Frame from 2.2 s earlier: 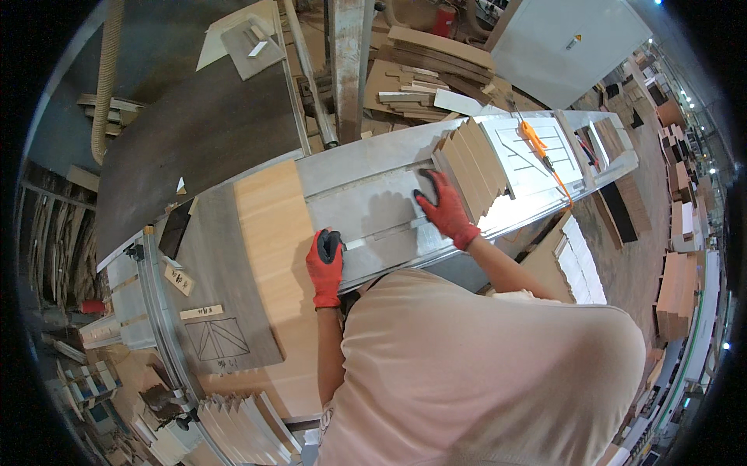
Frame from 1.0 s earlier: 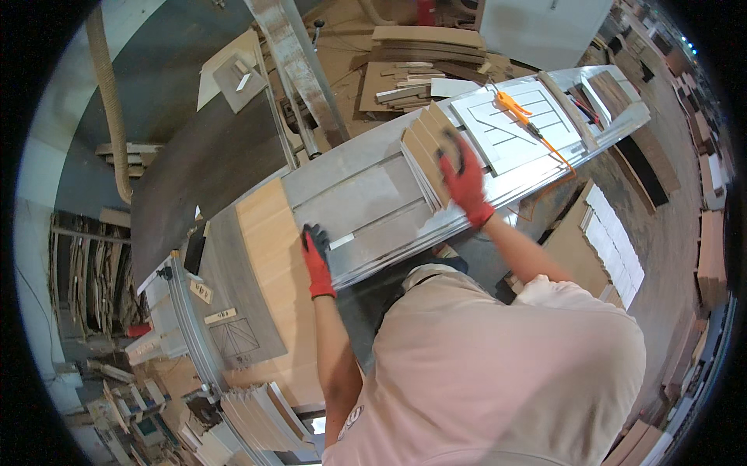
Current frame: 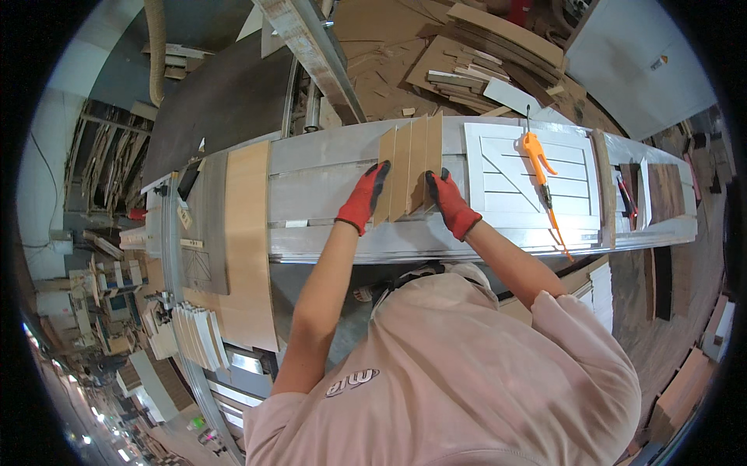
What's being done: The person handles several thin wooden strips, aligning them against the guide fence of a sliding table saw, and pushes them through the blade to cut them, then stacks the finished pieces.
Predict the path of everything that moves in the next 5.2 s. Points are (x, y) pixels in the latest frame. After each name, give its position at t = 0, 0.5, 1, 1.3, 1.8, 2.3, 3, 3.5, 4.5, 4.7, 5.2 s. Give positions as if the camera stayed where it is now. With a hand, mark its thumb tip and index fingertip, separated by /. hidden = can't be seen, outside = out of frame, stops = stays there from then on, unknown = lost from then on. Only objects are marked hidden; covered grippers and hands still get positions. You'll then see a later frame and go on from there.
stack of angle-cut wooden strips: (409, 167) (415, 167) (416, 169) (416, 168) (417, 162) (419, 164) (415, 168) (435, 162) hidden hidden hidden
left hand: (385, 163)/(393, 164) (398, 169)/(401, 170) (390, 155)/(400, 154) (401, 159)/(406, 158) (413, 167)/(406, 157) (407, 161)/(399, 161) (392, 155)/(402, 155) (342, 211)/(356, 197) (227, 345)/(233, 341) (230, 350)/(239, 361) (232, 360)/(234, 361)
right hand: (431, 172)/(427, 170) (433, 163)/(428, 161) (441, 152)/(430, 156) (433, 156)/(425, 159) (427, 164)/(427, 154) (433, 160)/(433, 155) (441, 156)/(438, 153) (460, 149)/(454, 151) (230, 312)/(225, 306) (225, 312)/(217, 300) (232, 312)/(223, 303)

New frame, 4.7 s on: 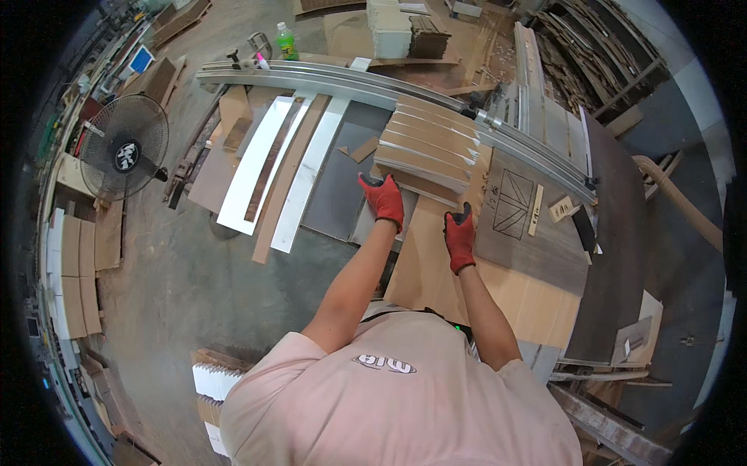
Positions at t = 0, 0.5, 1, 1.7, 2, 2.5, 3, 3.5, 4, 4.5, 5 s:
small bunch of white-edged wooden strips: (418, 190) (414, 185) (443, 233) (500, 256) (474, 265) (469, 268) (460, 272) (453, 265) (467, 268) (480, 271) (495, 274)
left hand: (388, 174)/(365, 173) (372, 166)/(367, 163) (389, 231)/(381, 222) (423, 275)/(418, 264) (422, 257)/(420, 246) (373, 170)/(359, 161) (374, 193)/(371, 189) (417, 301)/(426, 285) (559, 438)/(601, 410) (562, 443)/(623, 395) (530, 287)/(534, 204)
right hand: (447, 214)/(461, 202) (437, 207)/(450, 195) (448, 226)/(440, 219) (476, 261)/(476, 232) (472, 249)/(470, 246) (470, 254)/(467, 254) (459, 257)/(455, 253) (454, 250)/(451, 237) (465, 259)/(463, 244) (474, 264)/(472, 250) (478, 279)/(479, 252)

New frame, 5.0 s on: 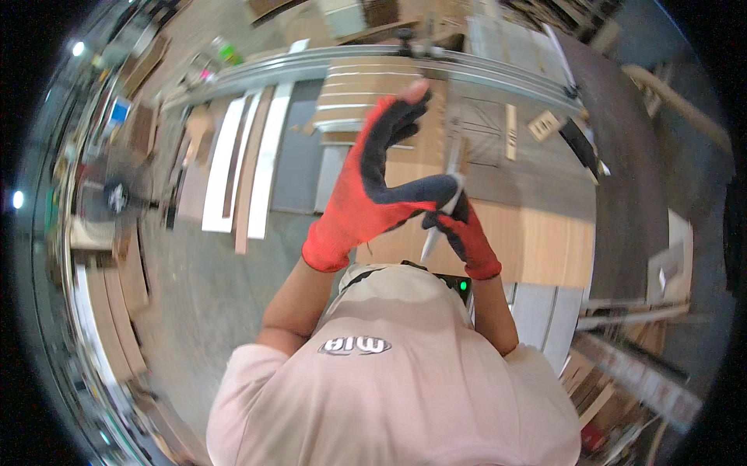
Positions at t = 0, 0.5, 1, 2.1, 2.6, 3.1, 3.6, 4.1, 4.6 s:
small bunch of white-edged wooden strips: (448, 204) (456, 213) (487, 202) (575, 168) stops
sliding saw table with fence and jig: (531, 155) (531, 155) (531, 155) (531, 155) (531, 155) (531, 155) (531, 155) (513, 169) (512, 165)
left hand: (454, 198)/(418, 92) (470, 202)/(474, 164) (494, 203)/(494, 169) (559, 167)/(565, 152) (559, 160)/(558, 140) (556, 152)/(555, 141) (534, 101)/(529, 85) (505, 84)/(496, 57) (504, 81)/(495, 56)
right hand: (442, 218)/(439, 187) (447, 229)/(451, 201) (483, 230)/(495, 214) (598, 204)/(596, 209) (591, 203)/(598, 210) (574, 177)/(585, 169) (565, 167)/(569, 158) (563, 162)/(567, 157) (561, 160)/(565, 152)

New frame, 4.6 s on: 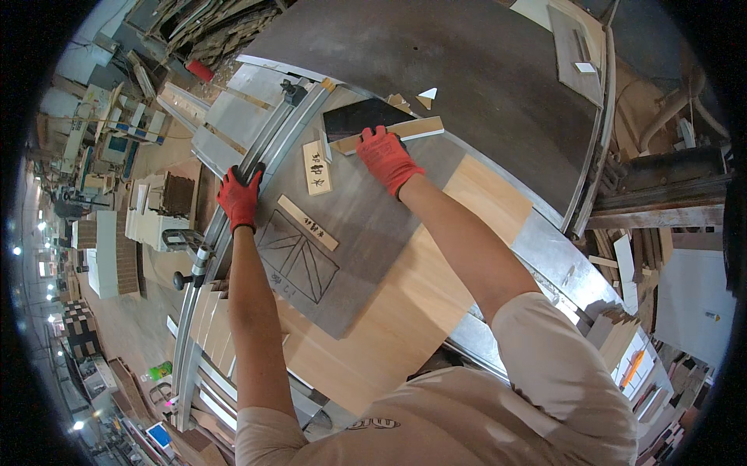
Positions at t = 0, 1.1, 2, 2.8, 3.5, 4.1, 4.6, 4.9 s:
small bunch of white-edged wooden strips: (388, 134) (382, 137) (374, 141) (393, 166) (575, 335) (582, 363) stops
left hand: (260, 173)/(231, 167) (261, 167)/(235, 163) (285, 196)/(263, 187) (392, 157)/(396, 157) (514, 323)/(519, 303) (496, 438)/(514, 426) outside outside
right hand: (373, 151)/(367, 139) (391, 170)/(368, 129) (416, 134)/(425, 115) (440, 184)/(445, 159) (540, 338)/(554, 335) (544, 315)/(563, 311) (564, 312)/(582, 320) (546, 307)/(571, 309)

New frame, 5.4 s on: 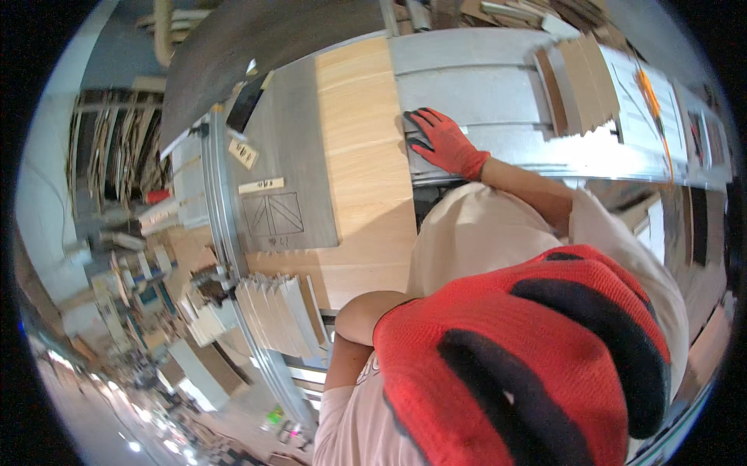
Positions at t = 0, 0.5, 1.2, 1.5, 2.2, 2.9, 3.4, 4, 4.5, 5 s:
small bunch of white-edged wooden strips: (313, 310) (313, 310) (317, 304) (317, 316) (337, 353) (331, 348) (303, 319) (337, 253) (334, 269) (331, 241)
left hand: (495, 322)/(506, 264) (340, 254)/(330, 253) (317, 308)/(318, 304) (322, 316)/(323, 313) (333, 368)/(322, 355) (335, 365)/(317, 348) (318, 307)/(293, 318) (346, 259)/(318, 252) (309, 272)/(286, 281) (304, 248)/(284, 249)
right hand: (415, 145)/(414, 115) (410, 143)/(404, 115) (355, 224)/(337, 214) (305, 295)/(287, 297) (299, 301)/(287, 307) (331, 326)/(312, 326) (326, 283)/(314, 282) (378, 233)/(366, 228) (380, 253)/(366, 245) (376, 228)/(368, 217)

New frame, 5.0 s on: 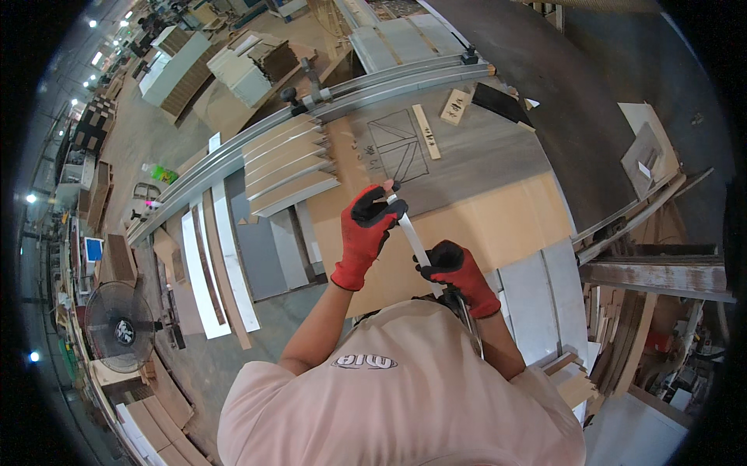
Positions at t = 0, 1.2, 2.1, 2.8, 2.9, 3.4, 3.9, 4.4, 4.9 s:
small bunch of white-edged wooden strips: (413, 240) (510, 130) (506, 125) stops
sliding saw table with fence and jig: (458, 147) (458, 147) (458, 147) (452, 165) (451, 167) (444, 164) (445, 162) (447, 162) (451, 160)
left hand: (396, 210)/(387, 186) (494, 135)/(499, 121) (487, 129)/(495, 118) (418, 83)/(398, 59) (418, 82)/(397, 60) stops
right hand: (427, 273)/(434, 263) (534, 153)/(548, 152) (513, 139)/(514, 125) (507, 133)/(510, 131) (507, 133)/(509, 132) (497, 132)/(501, 129) (503, 145)/(502, 128) (501, 132)/(501, 123) (505, 138)/(504, 130)

